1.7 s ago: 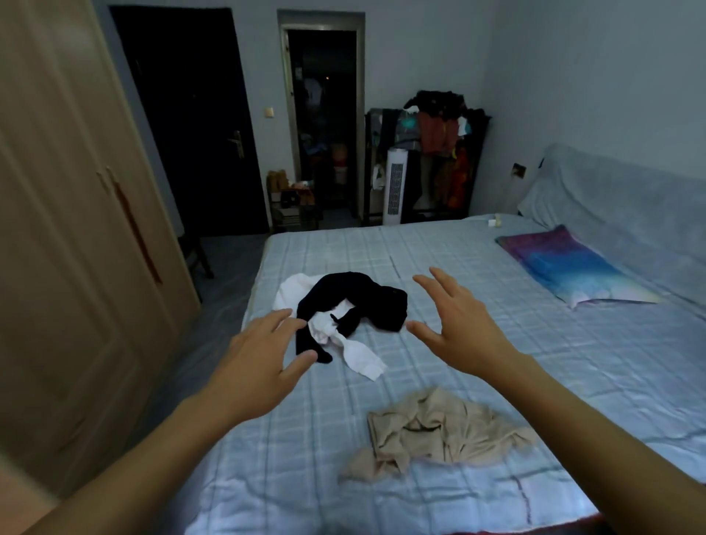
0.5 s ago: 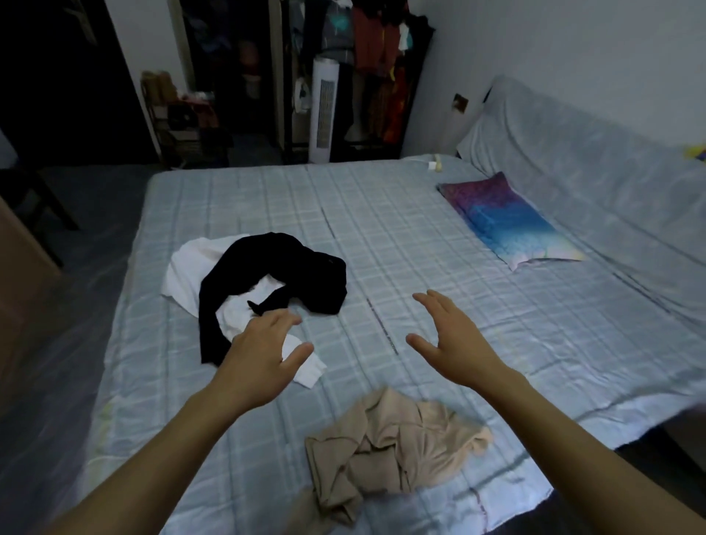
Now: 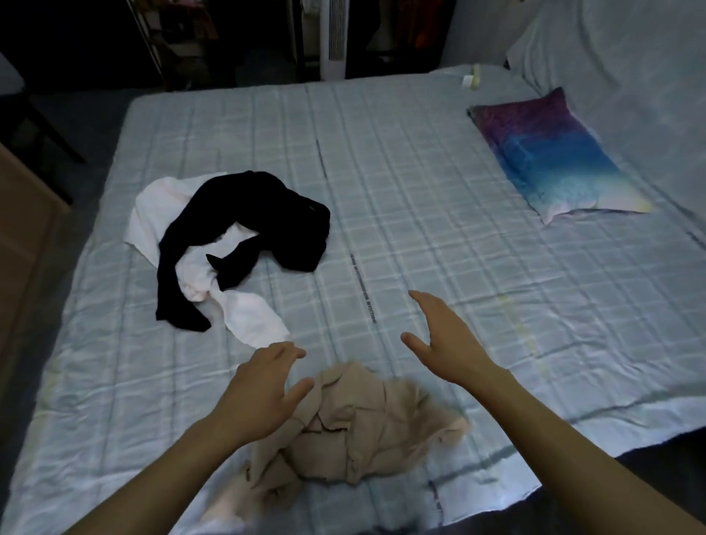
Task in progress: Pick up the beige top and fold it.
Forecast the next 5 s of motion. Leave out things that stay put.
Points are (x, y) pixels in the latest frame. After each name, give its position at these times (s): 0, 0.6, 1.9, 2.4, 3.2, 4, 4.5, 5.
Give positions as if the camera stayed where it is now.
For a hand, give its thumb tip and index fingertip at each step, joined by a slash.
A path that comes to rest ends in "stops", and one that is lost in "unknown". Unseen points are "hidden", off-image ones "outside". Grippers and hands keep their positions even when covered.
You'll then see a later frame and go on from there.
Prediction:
beige long-sleeved top: (351, 428) (337, 418) (350, 396) (338, 262) (284, 244) (327, 211) (314, 259) (332, 239)
left hand: (313, 376)/(306, 346) (392, 413)/(387, 397) (354, 311)/(361, 312) (322, 121)/(337, 126) (269, 9)/(284, 26) (245, 64)/(229, 74) (303, 56)/(303, 61) (291, 40)/(286, 22)
right hand: (402, 332)/(413, 289) (431, 406)/(429, 382) (451, 333)/(451, 329) (470, 220)/(472, 218) (298, 147)/(287, 140) (349, 70)/(352, 79) (310, 129)/(319, 105) (345, 110)/(368, 133)

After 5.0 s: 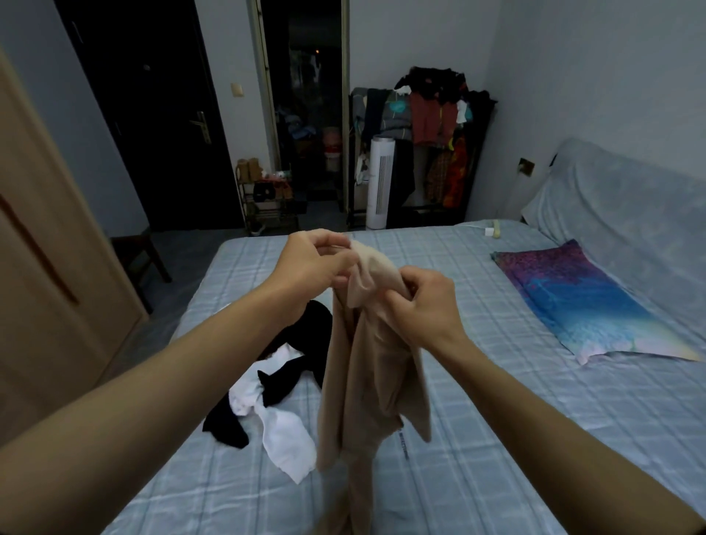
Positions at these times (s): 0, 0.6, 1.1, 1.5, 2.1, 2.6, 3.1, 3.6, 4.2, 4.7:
beige long-sleeved top: (370, 370) (380, 338) (377, 343) (355, 380) (349, 397) (367, 382) (383, 368) (366, 280) (363, 325) (358, 339)
left hand: (355, 256)/(353, 247) (400, 376)/(368, 343) (344, 312)/(340, 312) (363, 285)/(367, 285) (368, 305)/(354, 285) (339, 354)/(341, 327) (331, 286)/(320, 291) (286, 124)/(286, 130) (299, 196)/(300, 211) (340, 220)/(339, 225)
right hand: (383, 290)/(397, 304) (393, 234)/(390, 235) (429, 247)/(425, 247) (400, 278)/(404, 255) (368, 303)/(369, 304) (402, 259)/(399, 263) (443, 272)/(444, 271) (471, 140)/(466, 138) (445, 202)/(441, 205) (371, 223)/(374, 225)

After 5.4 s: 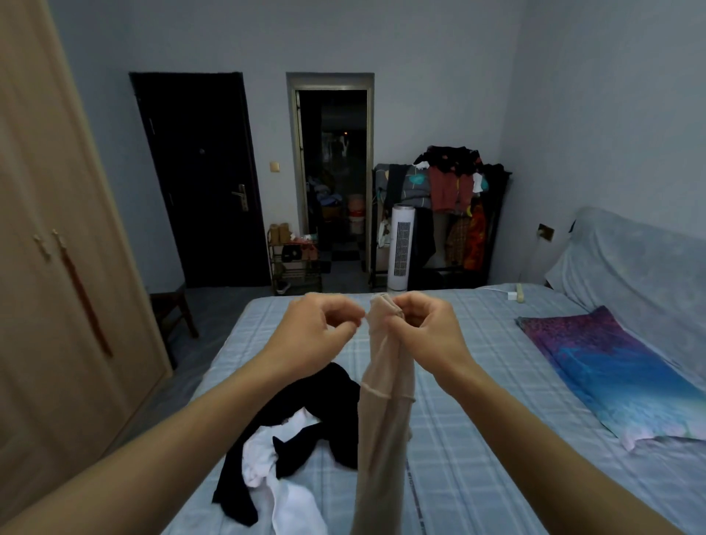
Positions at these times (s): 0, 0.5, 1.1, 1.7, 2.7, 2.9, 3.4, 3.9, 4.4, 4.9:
beige long-sleeved top: (385, 419) (385, 424) (375, 422) (369, 417) (341, 415) (337, 412) (357, 418) (355, 412) (392, 404) (386, 417)
left hand: (353, 323)/(369, 311) (364, 346)/(368, 326) (379, 303)/(375, 302) (339, 289)/(338, 282) (347, 281)/(352, 277) (319, 287)/(325, 283) (339, 277)/(344, 273) (315, 279)/(318, 277) (330, 294)/(330, 295) (348, 328)/(349, 331)
right hand: (384, 316)/(381, 310) (395, 305)/(386, 299) (410, 358)/(406, 333) (415, 371)/(417, 372) (390, 406)/(388, 389) (404, 386)/(400, 379) (394, 428)/(403, 408) (434, 391)/(433, 399) (475, 393)/(469, 382) (493, 404)/(487, 407)

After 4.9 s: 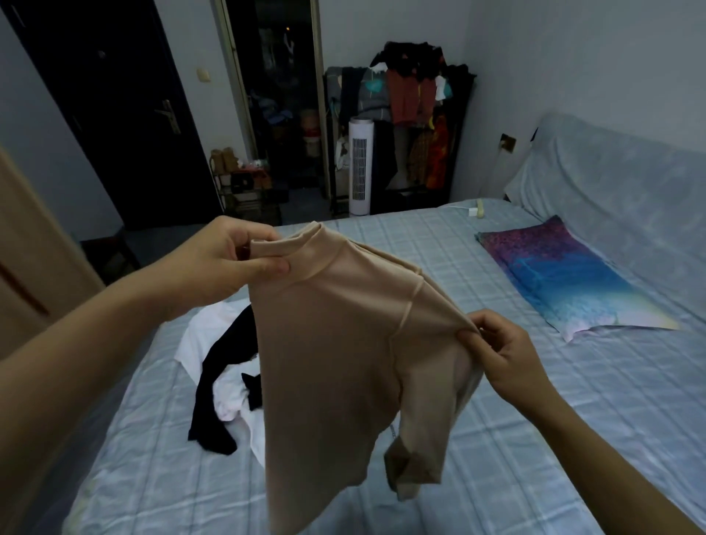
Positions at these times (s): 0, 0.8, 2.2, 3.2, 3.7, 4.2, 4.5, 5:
beige long-sleeved top: (344, 359) (397, 237) outside (402, 511) (405, 491) (418, 492) (431, 484) (386, 472)
left hand: (288, 264)/(292, 268) (352, 213)/(358, 207) outside (394, 510)/(395, 490) (442, 469)/(448, 447) (518, 483)/(514, 470) (515, 430)/(513, 434) (386, 385)/(391, 384)
right hand: (459, 328)/(454, 332) (469, 215)/(464, 212) outside (471, 458)/(492, 455) (508, 442)/(507, 444) (529, 461)/(529, 454) (505, 436)/(499, 425) (397, 414)/(390, 398)

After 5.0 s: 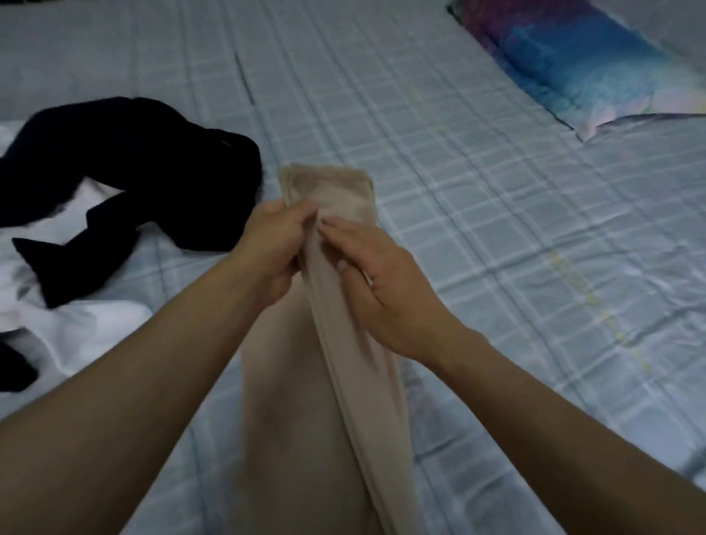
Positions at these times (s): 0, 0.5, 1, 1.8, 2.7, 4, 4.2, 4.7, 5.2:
beige long-sleeved top: (331, 375) (308, 413) (315, 477) (319, 523) (300, 354) (303, 322) (297, 317) (279, 426) (287, 379)
left hand: (318, 209)/(329, 207) (264, 306)/(248, 282) (319, 476)/(326, 432) outside (242, 295)/(230, 302) (280, 422)/(289, 359) (281, 392)/(280, 365) (241, 504)/(235, 504) (246, 343)/(236, 324)
right hand: (346, 258)/(326, 228) (307, 469)/(315, 409) (316, 525)/(327, 455) outside (338, 296)/(346, 312) (342, 409)/(339, 346) (344, 394)/(338, 352) (355, 494)/(343, 475) (334, 331)/(332, 311)

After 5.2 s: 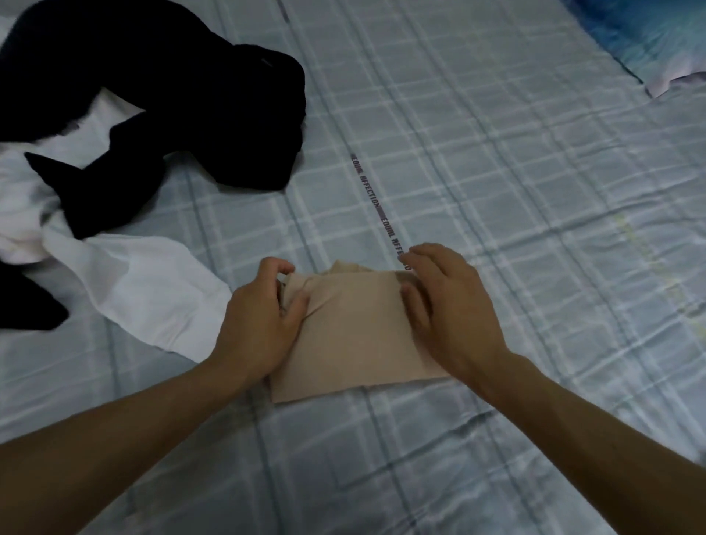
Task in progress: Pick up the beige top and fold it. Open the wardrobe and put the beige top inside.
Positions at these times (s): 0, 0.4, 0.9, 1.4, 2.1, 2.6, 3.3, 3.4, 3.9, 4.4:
beige long-sleeved top: (355, 331) (359, 323) (359, 325) (360, 316) hidden hidden hidden hidden hidden hidden
left hand: (307, 291)/(295, 270) (361, 350)/(360, 293) (342, 356)/(352, 318) (326, 323)/(338, 308) unknown
right hand: (410, 282)/(405, 260) (363, 331)/(374, 277) (374, 362)/(373, 307) (399, 338)/(385, 299) unknown

